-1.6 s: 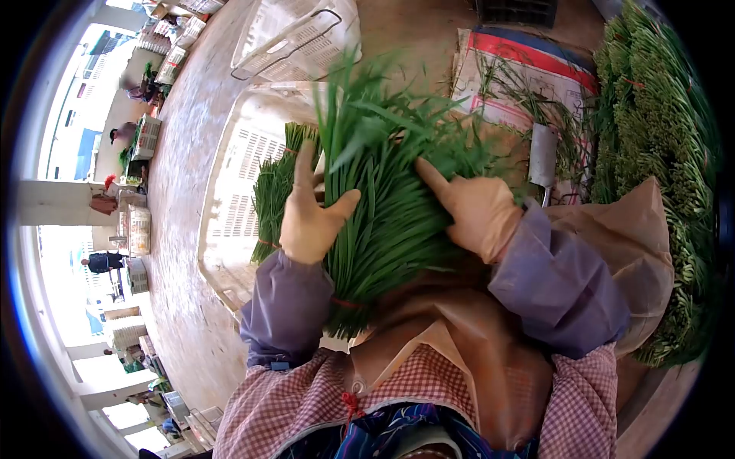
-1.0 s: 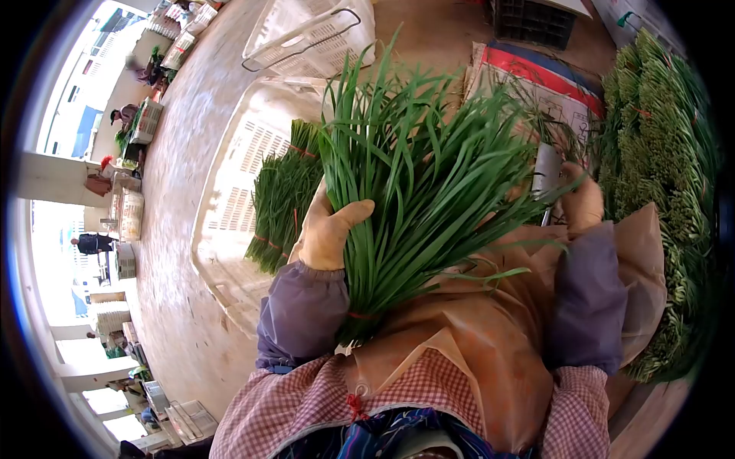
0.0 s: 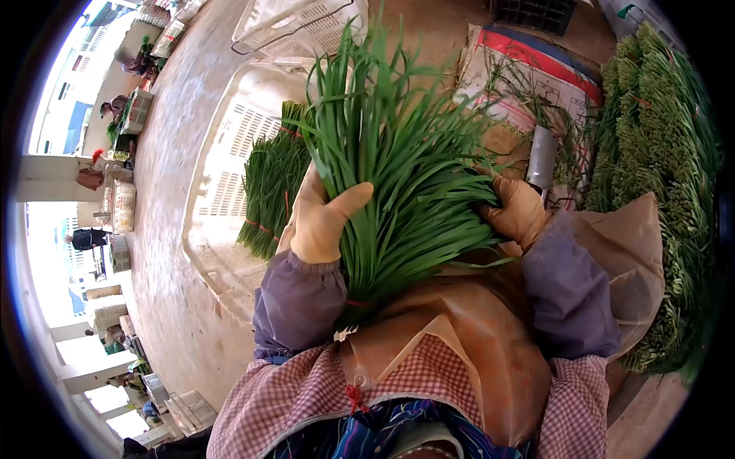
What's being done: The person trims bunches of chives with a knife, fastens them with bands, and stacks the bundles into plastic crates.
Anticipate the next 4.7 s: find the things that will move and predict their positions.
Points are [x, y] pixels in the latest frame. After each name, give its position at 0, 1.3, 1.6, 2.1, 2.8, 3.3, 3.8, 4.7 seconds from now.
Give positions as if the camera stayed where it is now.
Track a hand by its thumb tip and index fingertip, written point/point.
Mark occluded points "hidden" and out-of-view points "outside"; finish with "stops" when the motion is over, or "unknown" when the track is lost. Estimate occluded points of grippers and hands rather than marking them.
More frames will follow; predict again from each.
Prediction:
chive bunch with red band: [390, 195] [436, 190] [422, 194] [416, 191] [419, 189] [401, 192] [370, 200] [412, 194]
left hand: [369, 192]/[354, 150] [350, 217]/[369, 168] [357, 219]/[383, 170] [361, 217]/[387, 171] [363, 216]/[391, 169] [384, 213]/[386, 167] [347, 259]/[330, 175] [363, 227]/[390, 177]
right hand: [475, 207]/[475, 168] [590, 170]/[589, 160] [471, 204]/[478, 189] [482, 179]/[484, 180] [474, 186]/[486, 158] [483, 175]/[484, 160] [464, 173]/[458, 164] [441, 237]/[453, 225]

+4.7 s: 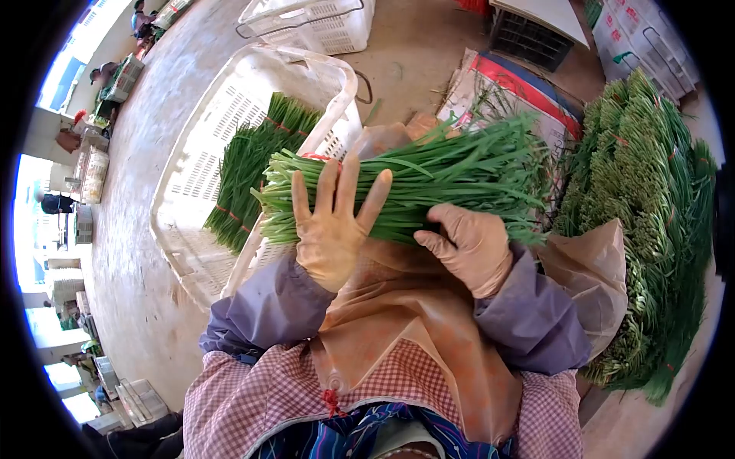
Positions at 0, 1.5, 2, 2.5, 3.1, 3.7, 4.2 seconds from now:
chive bunch with red band: [402, 189] [463, 165] [462, 147] [487, 142] [484, 152] [477, 146] [479, 139]
left hand: [350, 216]/[385, 170] [468, 208]/[466, 138] [442, 177]/[473, 142] [458, 177]/[485, 148] [473, 175]/[493, 144] [496, 167]/[482, 113] [498, 162]/[471, 106]
right hand: [425, 232]/[437, 223] [452, 230]/[464, 164] [479, 198]/[483, 152] [544, 116]/[549, 97] [550, 118]/[558, 106] [533, 136]/[539, 132] [543, 122]/[542, 122]

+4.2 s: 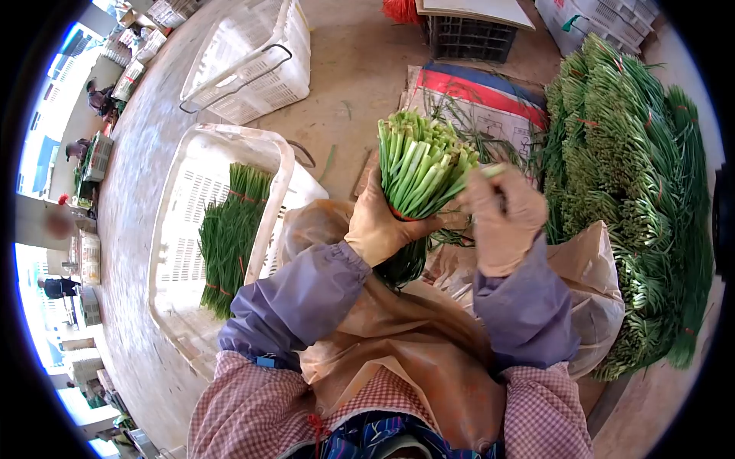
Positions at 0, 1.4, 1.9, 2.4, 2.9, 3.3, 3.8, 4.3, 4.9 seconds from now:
chive bunch with red band: [416, 201] [449, 167] [420, 182] [423, 175] [416, 171] [424, 179] [429, 123] [157, 197] [162, 224]
steel cleaver: hidden [483, 192] [461, 186] [445, 189] [435, 183] [455, 172] [491, 191] [496, 192] [501, 193]
left hand: [439, 223]/[402, 163] [427, 205]/[422, 167] [415, 213]/[409, 185] [433, 211]/[427, 166] [430, 206]/[426, 173] [419, 214]/[413, 172] [465, 144]/[428, 103] [156, 141]/[182, 110] [196, 219]/[182, 198]
right hand: [478, 175]/[477, 175] [484, 210]/[485, 208] [472, 205]/[474, 208] [465, 207]/[467, 207] [455, 198]/[458, 202] [467, 191]/[470, 193] [493, 168]/[494, 158] [383, 232]/[371, 210] [445, 268]/[444, 263]

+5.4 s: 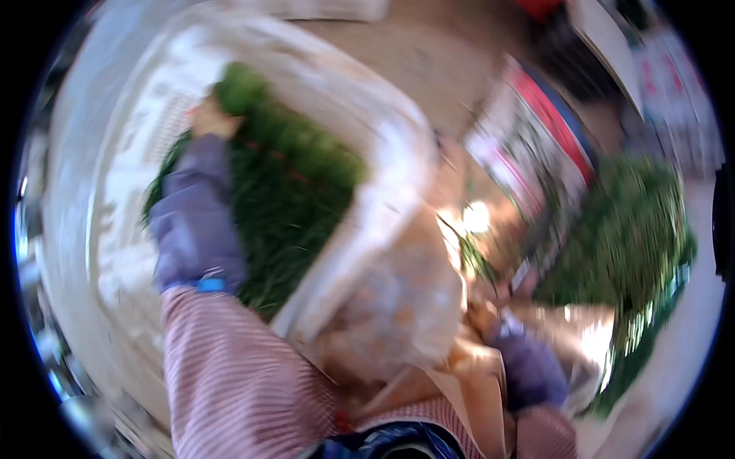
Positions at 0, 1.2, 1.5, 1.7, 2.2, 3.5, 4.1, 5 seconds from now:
chive bunch with red band: [207, 132] [198, 179] stops
chive bunch with long-tailed red tie: hidden hidden hidden hidden [657, 328] [686, 352] [556, 414] [527, 412]
left hand: [239, 117]/[221, 91] [309, 339]/[297, 335] [482, 416]/[484, 383] [477, 400]/[473, 372] [527, 366]/[521, 344] [669, 338]/[662, 312] outside/[559, 415] [514, 436]/[543, 379]
right hand: [470, 315]/[469, 304] [550, 380]/[560, 364] [519, 378]/[524, 360] [501, 372]/[505, 351] [656, 312]/[660, 304] [666, 381]/[682, 372] [531, 400]/[586, 380] [523, 409]/[543, 413]

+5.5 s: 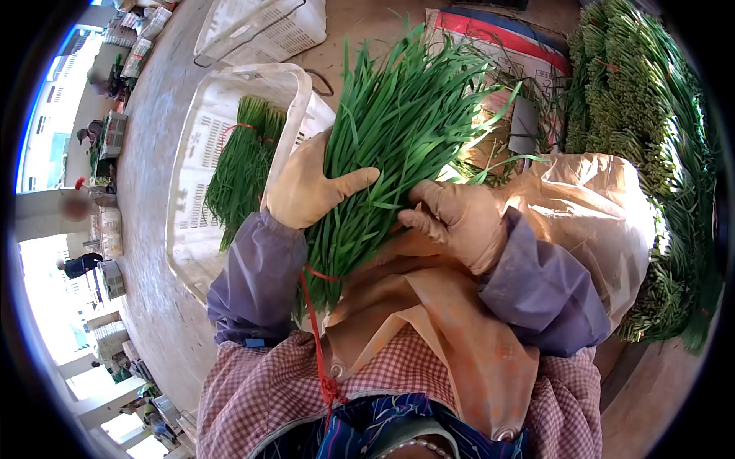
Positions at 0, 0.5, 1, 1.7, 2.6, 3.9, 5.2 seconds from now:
chive bunch with long-tailed red tie: [379, 178] [376, 173] [381, 161] [372, 153] [380, 138] [391, 158] [365, 164]
left hand: [377, 174]/[355, 125] [366, 151]/[354, 125] [370, 152]/[357, 130] [347, 151]/[350, 129] [360, 159]/[344, 130] [372, 173]/[358, 145] [365, 199]/[321, 116]
right hand: [408, 213]/[424, 205] [419, 207]/[421, 190] [485, 146]/[480, 136] [466, 135]/[462, 117] [391, 218]/[363, 192] [429, 30]/[436, 35] [373, 209]/[364, 173]

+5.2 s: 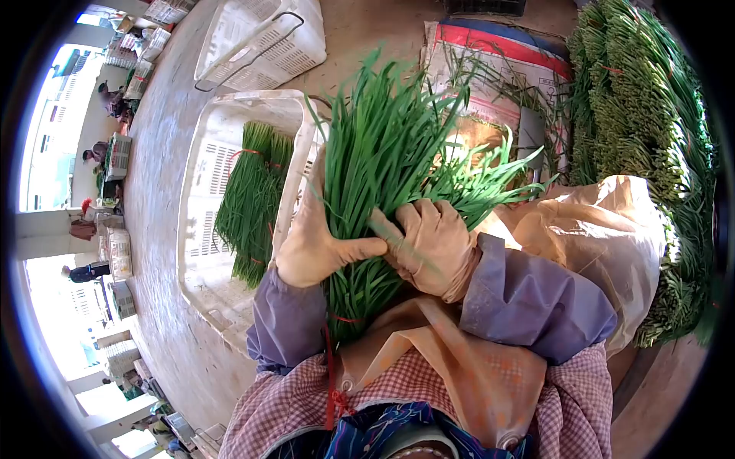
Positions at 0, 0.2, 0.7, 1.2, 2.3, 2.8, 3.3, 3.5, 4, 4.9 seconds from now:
chive bunch with long-tailed red tie: [379, 201] [376, 209] [389, 212] [391, 212] [383, 208] [400, 206] [387, 218] [386, 216] [389, 210] [389, 208]
left hand: [381, 240]/[331, 152] [361, 220]/[311, 157] [347, 229]/[359, 228] [348, 225]/[359, 222] [365, 230]/[372, 218] [372, 233]/[386, 216] [372, 227]/[364, 215] [373, 228]/[360, 213] [379, 230]/[363, 188] [389, 229]/[372, 186]
right hand: [389, 245]/[378, 210] [397, 252]/[396, 213] [412, 267]/[397, 240] [446, 207]/[439, 197] [397, 233]/[408, 220] [534, 152]/[537, 137] [411, 268]/[412, 244] [416, 271]/[417, 246] [405, 190]/[398, 171] [447, 112]/[447, 118]

